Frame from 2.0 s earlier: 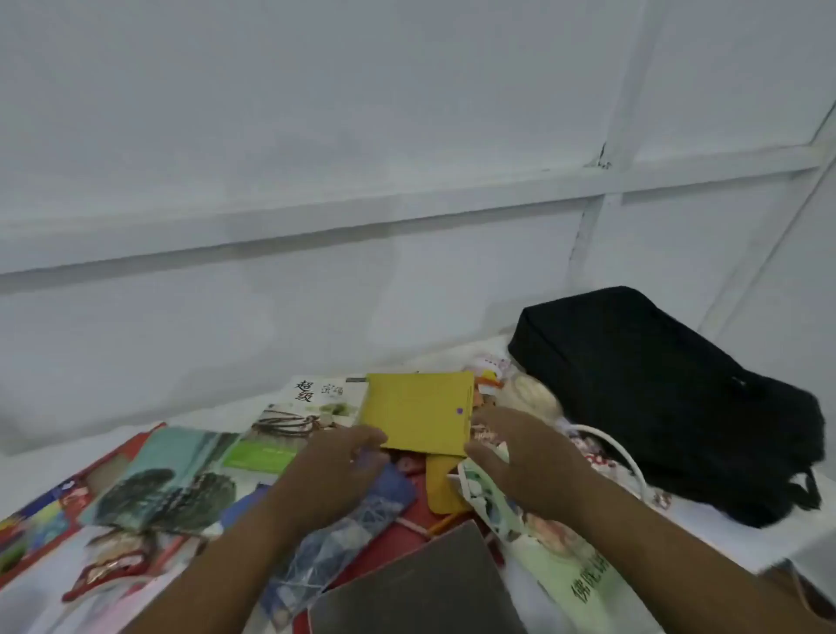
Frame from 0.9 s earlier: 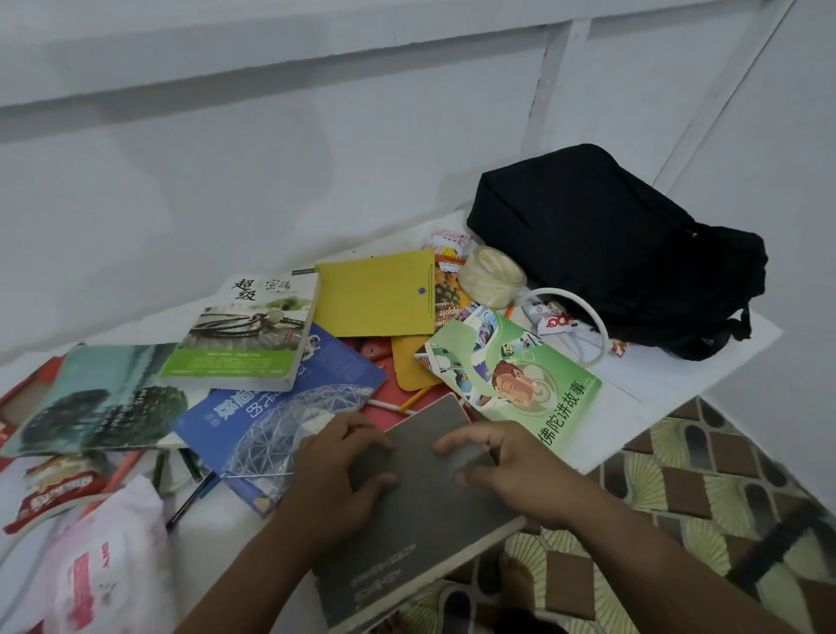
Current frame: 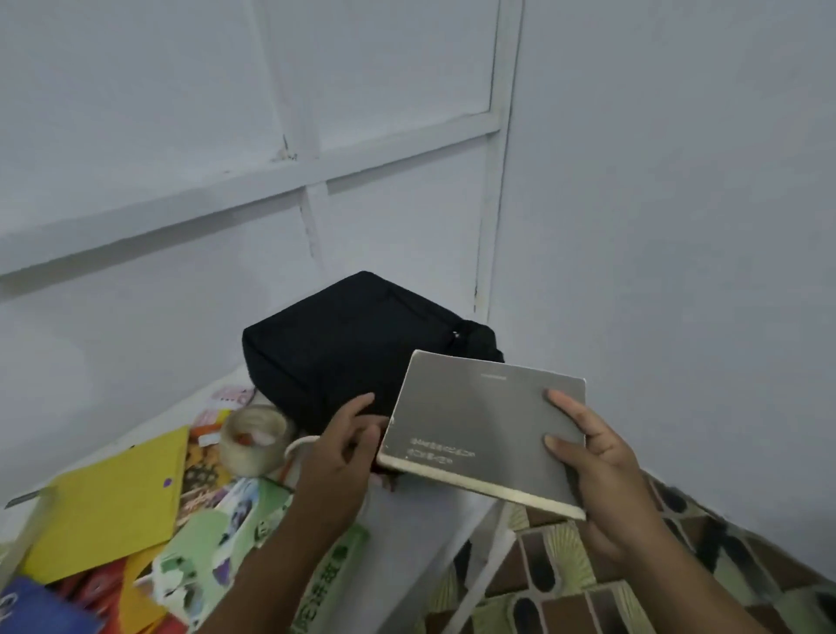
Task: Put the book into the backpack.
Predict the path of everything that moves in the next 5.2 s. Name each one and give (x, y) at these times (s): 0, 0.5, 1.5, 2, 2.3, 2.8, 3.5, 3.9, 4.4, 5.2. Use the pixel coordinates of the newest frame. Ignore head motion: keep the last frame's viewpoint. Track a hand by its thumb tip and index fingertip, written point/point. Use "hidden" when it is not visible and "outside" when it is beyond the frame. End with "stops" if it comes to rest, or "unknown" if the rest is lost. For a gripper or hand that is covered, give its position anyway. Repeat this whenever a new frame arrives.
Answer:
gray book: (486, 429) (563, 403) (440, 338) (404, 306) (388, 322) (390, 323) hidden hidden hidden hidden
light green cartoon book: (235, 549) (235, 549) (235, 549) (235, 549) (235, 549) (235, 549) (235, 549) (274, 565) (275, 553) (191, 549)
black backpack: (359, 342) (370, 363) (369, 353) (394, 329) (413, 326) (414, 331) (407, 359) (414, 365) stops
left hand: (374, 430)/(377, 401) (394, 381)/(395, 395) (354, 314)/(361, 284) (358, 284)/(374, 249) (347, 271)/(366, 238) (342, 281)/(358, 249) (321, 408)/(316, 396) (275, 533)/(232, 561) (335, 578)/(195, 595) (171, 601)/(143, 561)
right hand: (544, 438)/(544, 395) (611, 425)/(620, 388) (480, 357)/(489, 325) (418, 322)/(425, 288) (398, 343)/(388, 326) (405, 346)/(412, 325) (388, 377)/(365, 359) (390, 388)/(372, 368) (391, 391)/(374, 371) (397, 350)/(380, 342)

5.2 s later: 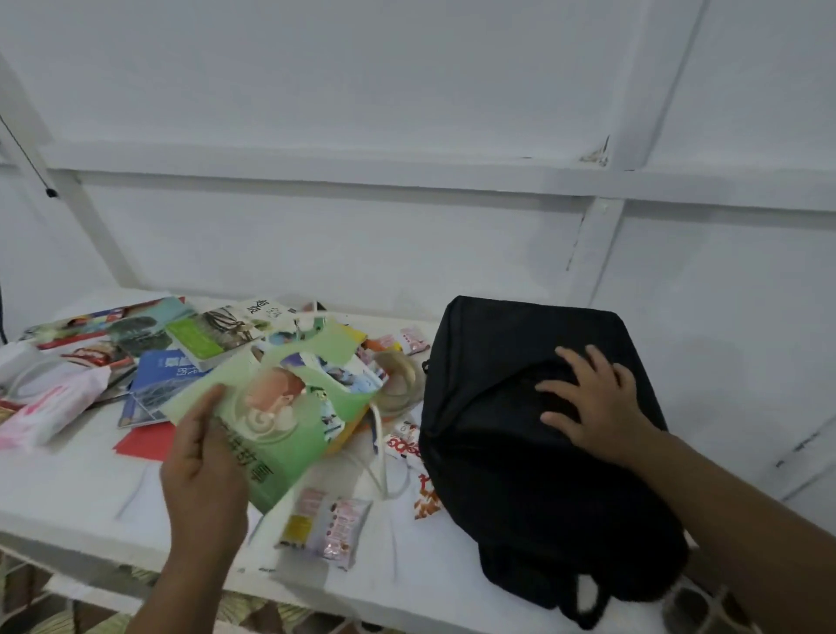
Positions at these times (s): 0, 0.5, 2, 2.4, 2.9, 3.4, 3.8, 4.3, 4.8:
light green cartoon book: (277, 405) (499, 452) (563, 436) (563, 406) (558, 390) (562, 400) hidden hidden hidden
yellow book: (350, 335) (350, 335) (350, 335) (350, 335) (350, 335) (350, 335) (350, 335) (350, 335) (315, 348)
black backpack: (542, 444) (580, 445) (565, 433) (574, 429) (574, 429) (571, 426) (555, 426) (545, 414) (537, 427)
left hand: (222, 418)/(228, 386) (448, 479)/(449, 419) (547, 452)/(548, 429) (577, 467)/(559, 447) (585, 435)/(557, 397) (576, 443)/(566, 406) (405, 398)/(415, 391) (319, 365)/(291, 361) (306, 373)/(295, 363)
right hand: (537, 412)/(538, 391) (564, 364)/(551, 333) (595, 430)/(573, 373) (600, 350)/(571, 323) (596, 345)/(567, 318) (591, 368)/(565, 343) (496, 447)/(480, 390) (481, 439)/(474, 392) (480, 443)/(477, 393)

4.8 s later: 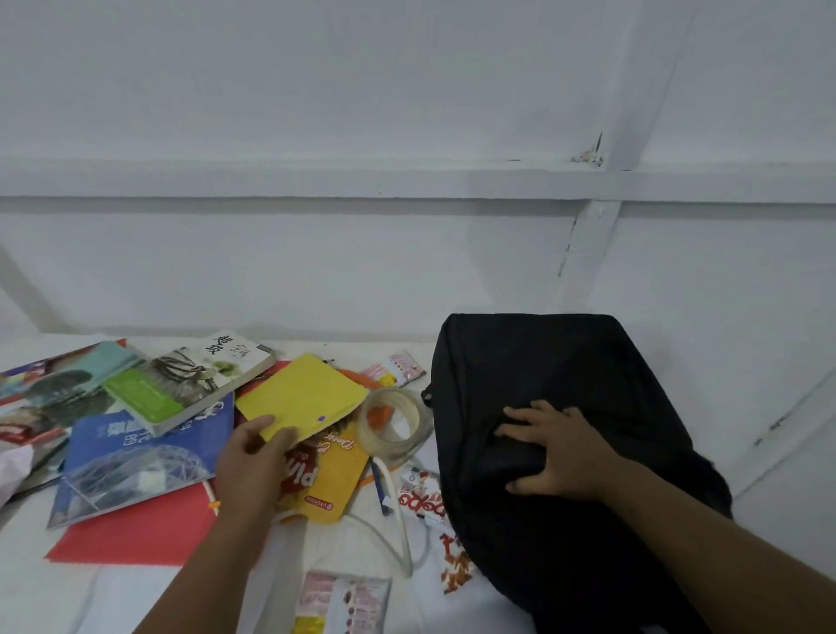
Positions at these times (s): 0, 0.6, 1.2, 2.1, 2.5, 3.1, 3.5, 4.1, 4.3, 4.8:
yellow book: (300, 399) (390, 355) (589, 534) (593, 427) (593, 415) (590, 426) hidden hidden hidden hidden
black backpack: (568, 464) (560, 464) (554, 459) (546, 464) (549, 460) (549, 464) (557, 461) (527, 417) stops
left hand: (291, 428)/(276, 417) (341, 407)/(342, 369) (498, 537)/(525, 495) (574, 440)/(548, 410) (560, 438)/(547, 415) (568, 439)/(541, 422) (529, 484)/(537, 475) (178, 528)/(162, 512) (107, 518)/(89, 504) (84, 495)/(81, 474)
right hand: (506, 489)/(491, 427) (594, 476)/(556, 413) (583, 363)/(566, 343) (599, 367)/(576, 333) (606, 361)/(582, 328) (605, 384)/(579, 348) (564, 476)/(531, 421) (281, 451)/(289, 456) (240, 485)/(235, 471) (234, 471)/(227, 461)

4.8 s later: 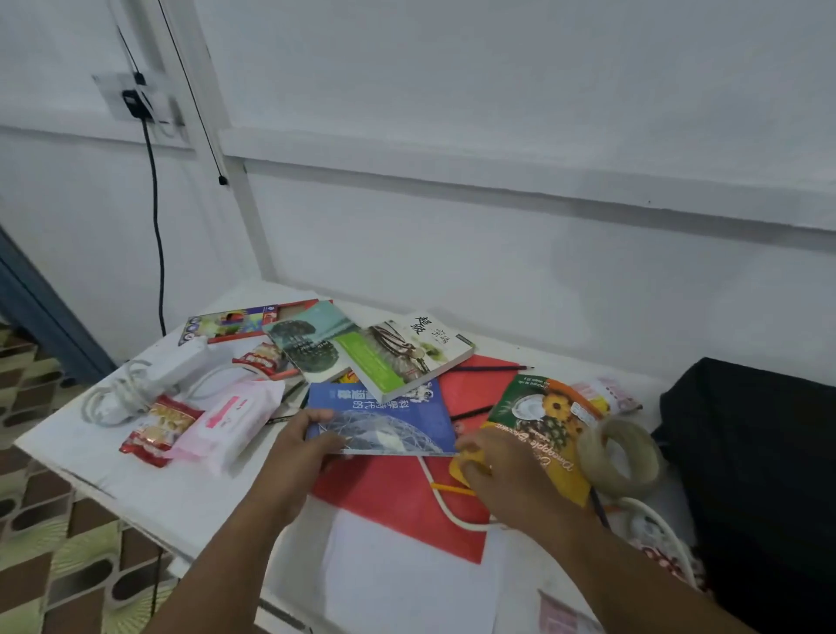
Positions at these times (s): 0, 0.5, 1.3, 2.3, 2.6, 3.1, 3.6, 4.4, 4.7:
blue book with dome picture: (379, 418) (444, 441) outside outside outside outside hidden hidden hidden
black backpack: (758, 484) (758, 484) (758, 484) (793, 542) outside outside (835, 576) (776, 495) (776, 495)
left hand: (342, 443)/(337, 423) (386, 478)/(394, 429) outside outside outside outside outside (417, 433)/(428, 425) (356, 366)/(350, 346)
right hand: (464, 461)/(454, 448) (495, 443)/(482, 417) outside outside outside outside outside (494, 457)/(498, 439) (401, 410)/(404, 393)

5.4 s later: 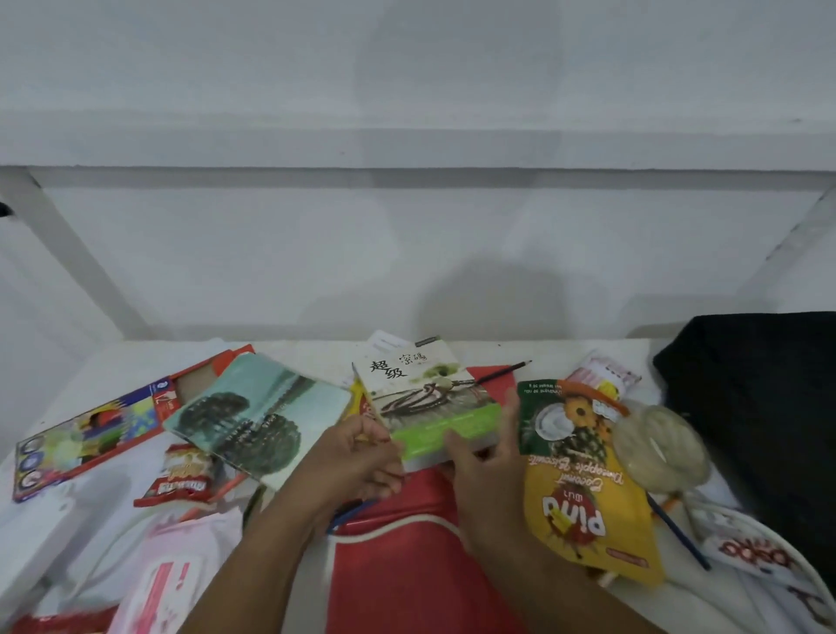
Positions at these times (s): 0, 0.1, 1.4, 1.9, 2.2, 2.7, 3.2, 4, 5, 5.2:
white book with green band: (428, 400) (439, 404) outside outside outside outside outside hidden hidden hidden
teal book with tree picture: (259, 418) (259, 418) (259, 418) (259, 418) (259, 418) (259, 418) (259, 418) (259, 418) (277, 416) (281, 415)
black backpack: (764, 412) (764, 412) (764, 412) (798, 461) (802, 462) outside outside (678, 384) stops
left hand: (402, 449)/(389, 447) (419, 458)/(401, 451) outside outside outside outside outside outside (243, 428)/(221, 394) (244, 431)/(223, 404)
right hand: (443, 426)/(503, 379) (438, 435)/(461, 397) outside outside outside outside outside outside (326, 476)/(321, 454) (287, 480)/(288, 453)

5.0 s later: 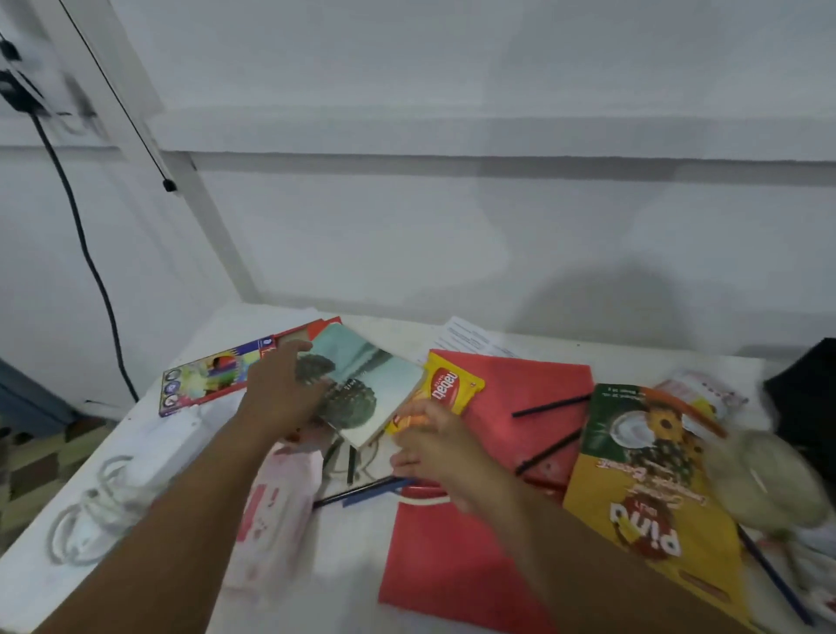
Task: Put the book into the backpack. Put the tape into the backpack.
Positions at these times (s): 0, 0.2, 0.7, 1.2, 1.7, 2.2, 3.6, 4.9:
teal book with tree picture: (355, 383) (348, 374) (388, 364) outside hidden hidden outside hidden
black backpack: (807, 399) (807, 399) (807, 399) (807, 399) (807, 399) outside outside outside
left hand: (329, 384)/(314, 352) (329, 388)/(314, 363) (364, 380)/(351, 331) (710, 455)/(702, 409) outside outside outside outside
right hand: (396, 437)/(393, 418) (361, 435)/(364, 413) (416, 434)/(427, 386) outside unknown

